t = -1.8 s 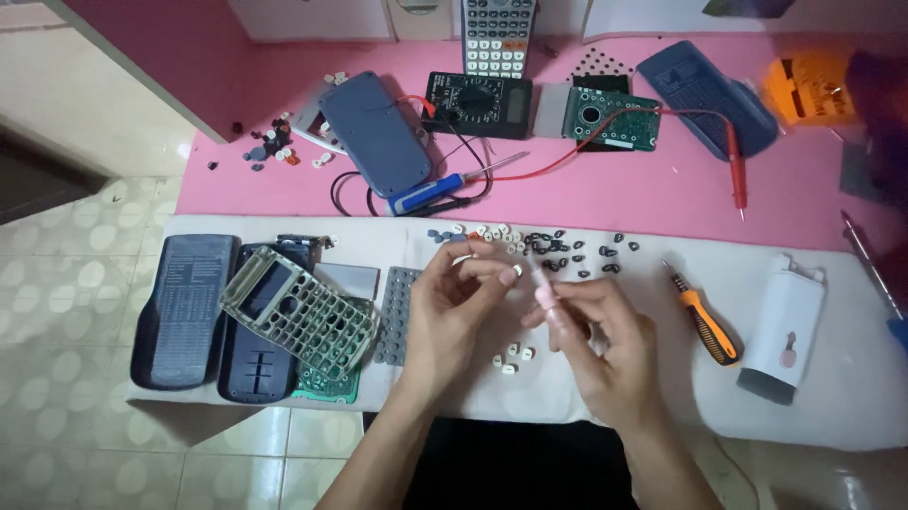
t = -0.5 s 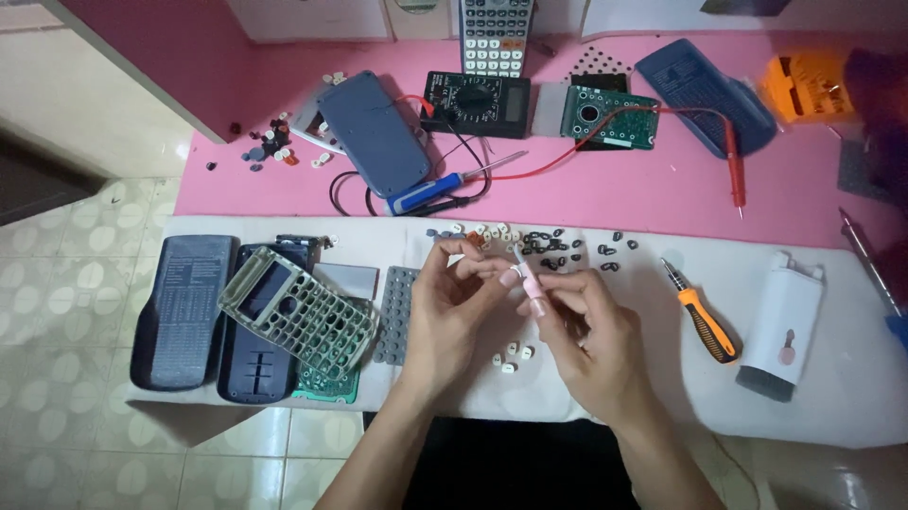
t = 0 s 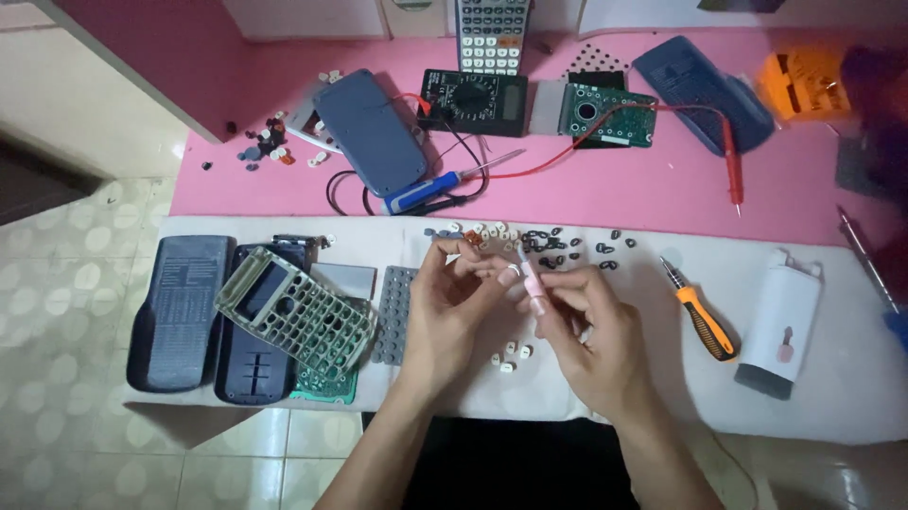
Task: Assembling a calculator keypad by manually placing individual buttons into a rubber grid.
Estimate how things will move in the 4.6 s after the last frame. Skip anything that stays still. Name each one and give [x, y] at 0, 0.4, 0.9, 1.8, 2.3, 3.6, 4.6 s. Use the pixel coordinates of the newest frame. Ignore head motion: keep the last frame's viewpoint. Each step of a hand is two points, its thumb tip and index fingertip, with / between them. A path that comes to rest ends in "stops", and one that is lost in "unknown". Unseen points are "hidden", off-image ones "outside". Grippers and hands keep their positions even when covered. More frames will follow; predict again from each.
left hand: [506, 274]/[478, 264] [508, 276]/[478, 267] [508, 273]/[479, 267] [506, 273]/[481, 264] [510, 275]/[479, 271] [506, 273]/[512, 259] [508, 274]/[476, 263]

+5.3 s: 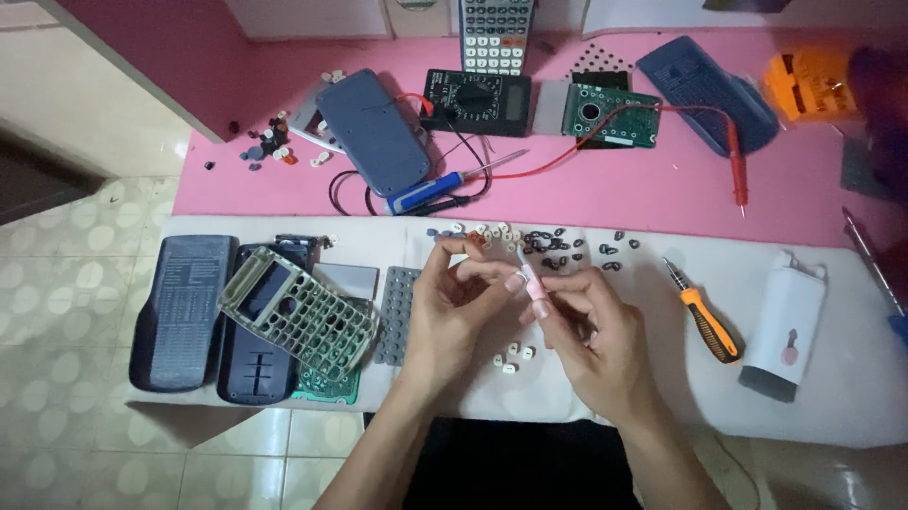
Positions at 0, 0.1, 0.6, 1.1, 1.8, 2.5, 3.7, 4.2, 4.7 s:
pink pen-shaped cleaning tool: [536, 289] [533, 292] [541, 287] [537, 290] [532, 292] [566, 289] [573, 287] [573, 286] [561, 288]
small white calculator button: [519, 275] [512, 265] [510, 263] [520, 269] [519, 270] [502, 312] [494, 351] stops
left hand: [516, 278]/[483, 265] [502, 274]/[478, 254] [509, 270]/[518, 258] [527, 279]/[516, 253] [519, 277]/[475, 279] [489, 327]/[494, 307] [473, 258]/[467, 247] [481, 272]/[471, 255] [531, 294]/[525, 273]
right hand: [538, 307]/[542, 295] [535, 309]/[537, 297] [543, 302]/[550, 292] [535, 307]/[538, 286] [532, 310]/[542, 300] [562, 295]/[574, 289] [573, 293]/[577, 275] [572, 293]/[576, 275] [558, 292]/[564, 275]

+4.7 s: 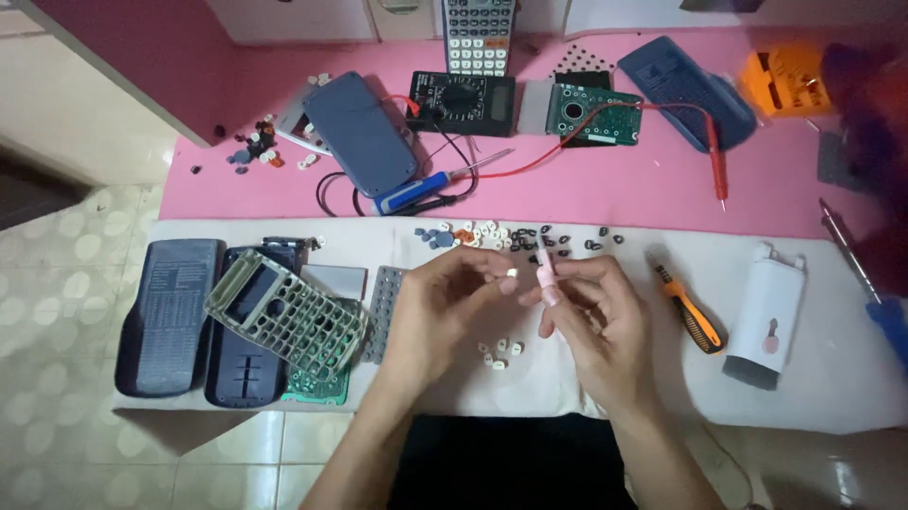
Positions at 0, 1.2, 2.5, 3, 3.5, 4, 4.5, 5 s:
left hand: [518, 289]/[512, 268] [514, 277]/[487, 243] [510, 278]/[492, 246] [511, 277]/[490, 242] [507, 273]/[492, 243] stops
right hand: [544, 286]/[550, 269] [542, 301]/[540, 284] [540, 300]/[543, 280] stops

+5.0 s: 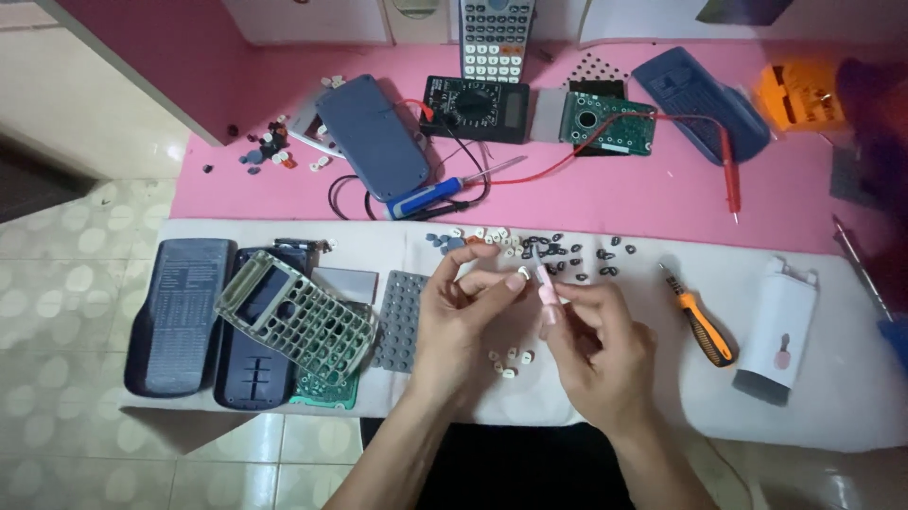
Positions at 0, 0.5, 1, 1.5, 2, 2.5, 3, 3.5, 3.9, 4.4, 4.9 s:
left hand: [518, 279]/[500, 254] [520, 278]/[505, 253] [523, 283]/[503, 259] [509, 273]/[516, 249] [517, 277]/[519, 266] [518, 276]/[527, 263] [521, 281]/[525, 262] [526, 285]/[494, 257] [525, 282]/[490, 255] [525, 283]/[490, 252] [517, 278]/[482, 247]
right hand: [549, 307]/[557, 297] [540, 314]/[547, 296] [541, 311]/[550, 294] [549, 307]/[559, 295] [545, 306]/[554, 294] [541, 311]/[548, 290] [545, 308]/[550, 284] [554, 301]/[552, 278] [557, 301]/[557, 278] [553, 298]/[554, 276] [550, 299]/[550, 272]

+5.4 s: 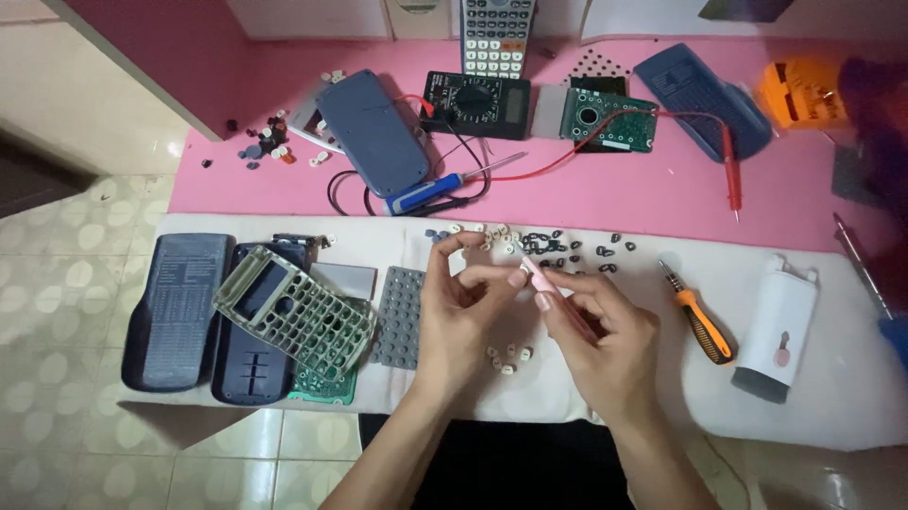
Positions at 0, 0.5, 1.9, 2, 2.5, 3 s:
pink pen-shaped cleaning tool: [548, 290] [544, 289] [587, 297] [592, 299] [569, 286] [550, 293]
small white calculator button: [525, 269] [519, 265] [546, 286] [549, 287] [529, 272] [525, 270]
left hand: [519, 277]/[486, 243] [511, 268]/[481, 245] [537, 286]/[523, 256] [540, 289]/[525, 254] [525, 278]/[501, 242] [519, 275]/[493, 245]
right hand: [544, 299]/[542, 277] [540, 303]/[540, 282] [554, 295]/[570, 321] [555, 296]/[547, 289] [556, 302]/[560, 262] [539, 310]/[542, 260]

